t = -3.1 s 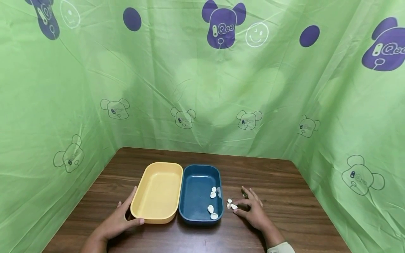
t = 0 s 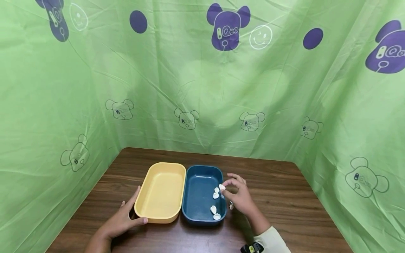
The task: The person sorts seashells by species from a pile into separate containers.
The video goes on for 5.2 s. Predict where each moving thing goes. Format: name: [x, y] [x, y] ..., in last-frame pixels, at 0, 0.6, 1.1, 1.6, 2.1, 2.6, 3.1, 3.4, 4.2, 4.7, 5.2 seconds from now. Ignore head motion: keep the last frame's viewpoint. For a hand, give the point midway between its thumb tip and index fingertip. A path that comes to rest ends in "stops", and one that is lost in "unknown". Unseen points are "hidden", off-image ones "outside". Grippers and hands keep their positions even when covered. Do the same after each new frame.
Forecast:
large white seashell: [221, 187] [215, 202] stops
right hand: [220, 191] [221, 190] [226, 192] [236, 191] [244, 192] [248, 196] [248, 197] [248, 198] [248, 199] [248, 198] [250, 195]

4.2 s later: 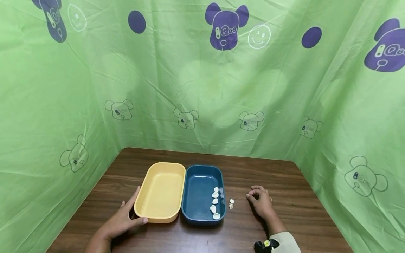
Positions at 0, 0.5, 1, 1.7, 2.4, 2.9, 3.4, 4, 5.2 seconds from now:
small grey-brown seashell: [247, 195] [247, 195] [248, 192] [247, 188] [235, 180] [218, 175] [203, 176] [191, 178] [176, 198]
right hand: [248, 198] [248, 197] [249, 195] [249, 191] [234, 181] [218, 177] [202, 177] [190, 180] [174, 181]

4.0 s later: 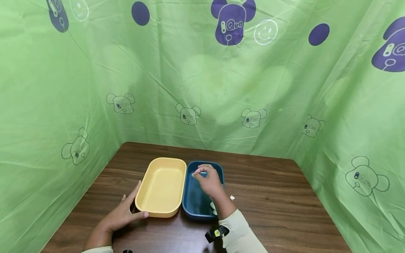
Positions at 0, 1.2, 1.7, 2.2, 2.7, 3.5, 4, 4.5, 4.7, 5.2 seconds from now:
small grey-brown seashell: [193, 174] [177, 194] stops
right hand: [192, 176] [176, 177] [182, 174] [197, 172] [215, 173] [230, 175] [229, 178] [226, 182] stops

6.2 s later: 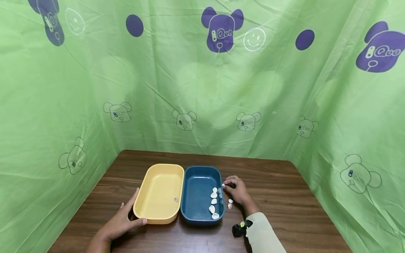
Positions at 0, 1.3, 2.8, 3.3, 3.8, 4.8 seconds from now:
tiny white and grey seashell: [223, 186] [227, 177] [197, 178] [184, 182] [177, 188] [172, 212]
right hand: [223, 188] [225, 179] [195, 179] [182, 185] [175, 190] [182, 188]

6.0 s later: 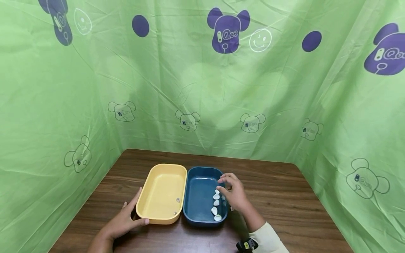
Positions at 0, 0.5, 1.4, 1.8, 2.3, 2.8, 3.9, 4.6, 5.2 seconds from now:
small cream seashell: [233, 202] [233, 202] [233, 202] [233, 202] [234, 202] [233, 202] [236, 194] [237, 184] [222, 179]
right hand: [216, 187] [226, 193] [236, 199] [234, 203] [232, 204] [232, 204] [236, 197] [236, 187] [221, 183]

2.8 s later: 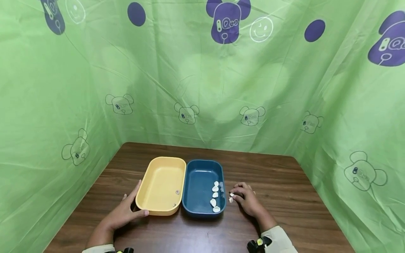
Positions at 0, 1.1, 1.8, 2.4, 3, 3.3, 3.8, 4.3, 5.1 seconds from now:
small cream seashell: [232, 195] [235, 187] [235, 177] [221, 173] [205, 172] [197, 175] [185, 178] [179, 181] [174, 199]
right hand: [231, 196] [234, 190] [234, 181] [220, 176] [203, 176] [195, 179] [183, 182] [177, 185] [181, 183]

